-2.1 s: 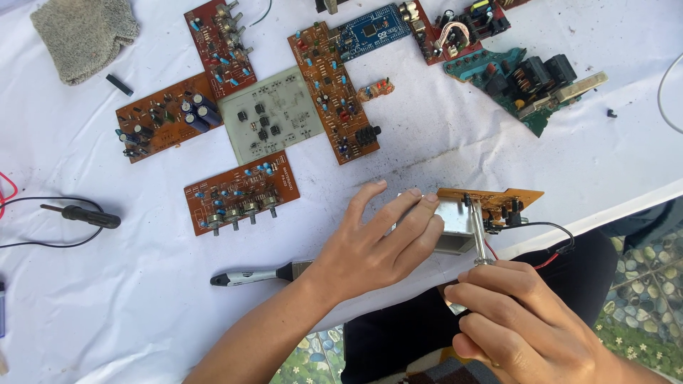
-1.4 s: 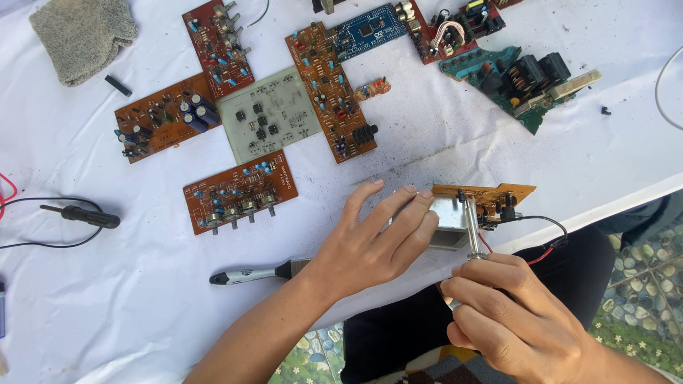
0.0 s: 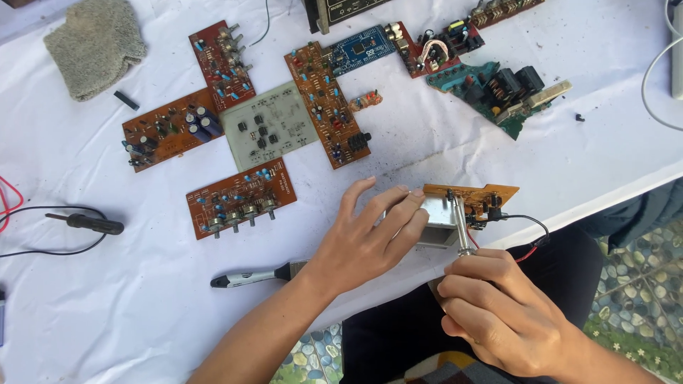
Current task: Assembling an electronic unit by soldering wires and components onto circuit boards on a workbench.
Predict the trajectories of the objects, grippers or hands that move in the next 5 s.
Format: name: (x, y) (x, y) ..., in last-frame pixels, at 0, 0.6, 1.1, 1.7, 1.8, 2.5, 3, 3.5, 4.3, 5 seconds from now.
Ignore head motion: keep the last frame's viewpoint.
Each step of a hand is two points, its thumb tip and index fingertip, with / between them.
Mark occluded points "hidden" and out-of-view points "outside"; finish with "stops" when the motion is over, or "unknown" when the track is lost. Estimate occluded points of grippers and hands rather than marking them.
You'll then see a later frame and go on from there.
orange circuit board with metal heatsink and wires: (459, 209) (461, 213) (455, 210) (450, 208) (450, 208) (452, 208) (452, 212) (448, 204) (444, 206) (431, 178)
clear tester screwdriver with brass cap: (463, 235) (469, 237) (549, 221) (517, 178) (518, 176) (512, 150) (514, 178) (517, 150) (582, 203) (528, 180)
left hand: (414, 213)/(421, 213) (420, 217)/(423, 218) (419, 212)/(423, 215) (414, 205)/(419, 211) (416, 206)/(419, 211) (414, 212)/(414, 210) (414, 211)/(417, 212) (406, 235)/(412, 204) (409, 234)/(414, 194) (403, 223)/(390, 172)
right hand: (446, 324)/(449, 307) (460, 329)/(462, 317) (552, 210)/(532, 219) (507, 174)/(499, 177) (500, 171)/(494, 176) (496, 142)/(487, 163) (490, 184)/(476, 196) (498, 135)/(487, 169) (580, 217)/(520, 196) (533, 168)/(485, 167)

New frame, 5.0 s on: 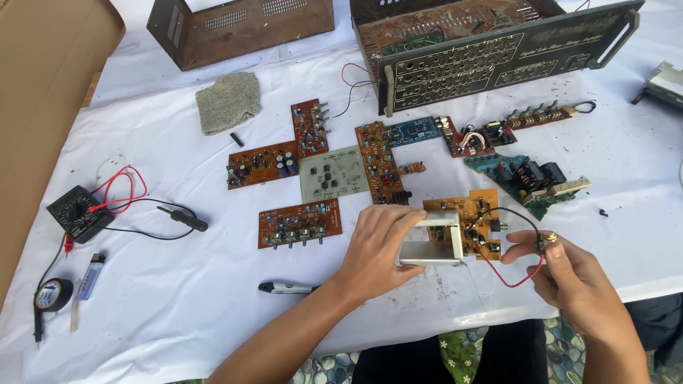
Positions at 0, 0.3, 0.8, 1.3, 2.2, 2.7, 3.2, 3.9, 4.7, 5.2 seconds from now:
orange circuit board with metal heatsink and wires: (457, 229) (446, 214) (444, 200) (471, 213) (463, 240) (471, 251) (481, 245) (477, 232) (457, 228) (446, 238)
clear tester screwdriver with brass cap: (545, 251) (529, 257) (484, 269) hidden hidden hidden (476, 303) (472, 300) (489, 264) (489, 259)
left hand: (429, 267)/(424, 216) (419, 252)/(406, 202) (413, 232)/(383, 194) (449, 287)/(409, 216) (406, 248)/(405, 217) (404, 226)/(415, 224) (419, 236)/(427, 235) (434, 252)/(416, 201) (414, 236)/(421, 224) (408, 251)/(412, 247)
right hand: (548, 239)/(509, 236) (552, 225)/(481, 246) (460, 261)/(462, 241) (447, 269)/(469, 233) (483, 277)/(464, 237) (505, 291)/(478, 251) (512, 274)/(482, 237) (486, 276)/(476, 238) (495, 254)/(476, 237) (484, 260)/(477, 247)

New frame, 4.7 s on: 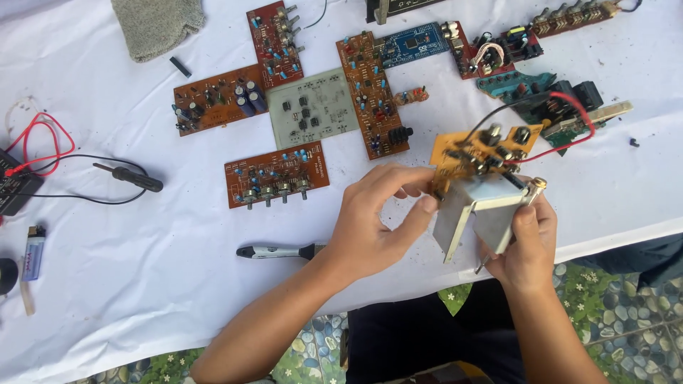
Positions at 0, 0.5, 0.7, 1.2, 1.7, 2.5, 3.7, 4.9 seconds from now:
orange circuit board with metal heatsink and wires: (482, 179) (465, 191) (464, 188) (462, 184) (459, 182) (452, 163) (465, 168) (461, 167)
clear tester screwdriver with brass cap: (514, 219) (515, 213) (516, 207) (515, 209) (516, 210) (505, 209) (587, 182) (544, 239)
left hand: (430, 197)/(438, 180) (417, 210)/(423, 205) (427, 206)/(421, 205) (444, 210)/(425, 207) (432, 197)/(420, 212) (441, 208)/(413, 163) (444, 209)/(421, 168) (439, 206)/(421, 169)
right hand: (526, 209)/(498, 184) (512, 216)/(497, 197) (513, 210)/(491, 195) (509, 201)/(481, 188) (501, 198)/(478, 190) (482, 204)/(477, 178) (643, 165)/(580, 169) (542, 247)/(536, 221)

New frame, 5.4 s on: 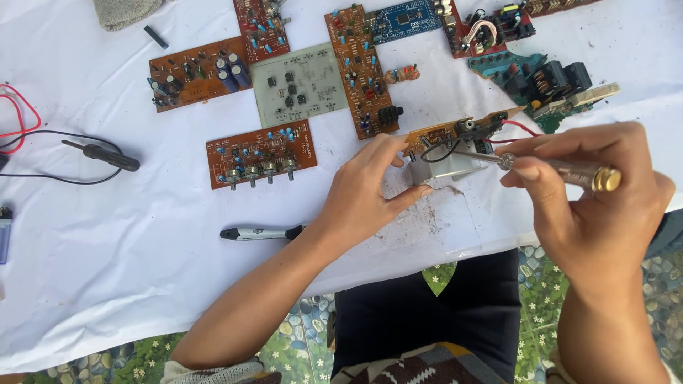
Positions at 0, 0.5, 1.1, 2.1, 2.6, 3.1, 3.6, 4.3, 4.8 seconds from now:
clear tester screwdriver with brass cap: (539, 167) (537, 146) (517, 140) (509, 132) (516, 161) (528, 191) (534, 222) (558, 270) (506, 214)
right hand: (521, 157)/(553, 152) (507, 141)/(532, 131) (494, 150)/(545, 109) (545, 136)/(529, 96) (534, 176)/(570, 163) (543, 209)/(551, 190) (541, 238)/(556, 221) (586, 285)/(598, 252) (491, 206)/(496, 205)

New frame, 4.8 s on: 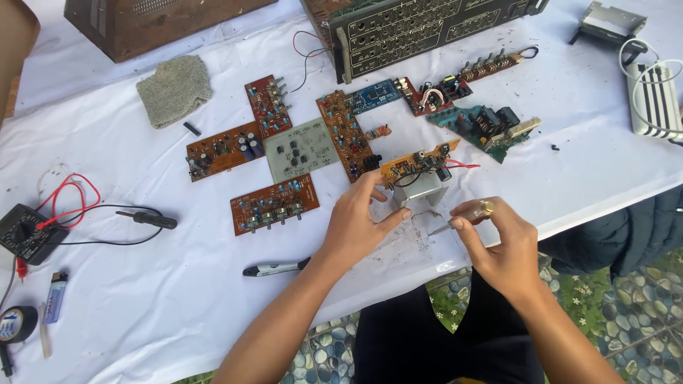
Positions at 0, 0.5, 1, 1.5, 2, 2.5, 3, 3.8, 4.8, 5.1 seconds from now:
orange circuit board with metal heatsink and wires: (419, 176) (418, 175) (419, 175) (419, 176) (419, 175) (418, 174) (419, 173) (418, 175) (421, 171) (437, 173)
clear tester screwdriver with brass cap: (466, 217) (487, 213) (439, 203) (441, 203) (439, 202) (445, 202) (453, 205) (515, 236) (554, 277) (528, 241)
left hand: (404, 213)/(387, 176) (404, 214)/(386, 174) (406, 215)/(386, 177) (407, 216)/(386, 177) (407, 215)/(385, 177) (407, 215)/(386, 177) (408, 216)/(386, 176) (413, 217)/(388, 174) (418, 211)/(399, 173) (438, 190)/(439, 159)
right hand: (453, 212)/(458, 212) (461, 231)/(453, 241) (447, 222)/(445, 241) (451, 224)/(446, 243) (450, 223)/(446, 242) (454, 222)/(447, 242) (473, 223)/(444, 236) (490, 256)/(484, 241) (507, 270)/(508, 261) (506, 256)/(507, 252)

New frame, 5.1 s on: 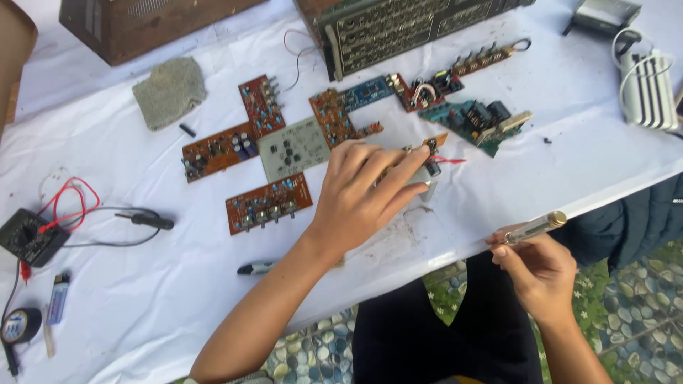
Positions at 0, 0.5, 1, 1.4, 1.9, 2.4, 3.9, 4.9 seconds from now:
clear tester screwdriver with brass cap: (520, 233) (520, 222) (531, 216) (536, 213) (537, 216) (539, 217) (547, 216) (545, 217)
left hand: (426, 182)/(424, 152) (421, 167)/(421, 159) (422, 175)/(424, 161) (413, 166)/(417, 151) (406, 162)/(399, 164) (407, 161)/(397, 165) (419, 173)/(422, 170) (419, 176)/(417, 175)
right hand: (498, 247)/(499, 244) (498, 239)/(502, 243) (504, 235)/(513, 240) (506, 233)/(514, 236) (510, 236)/(518, 237) (510, 237)/(522, 242) stops

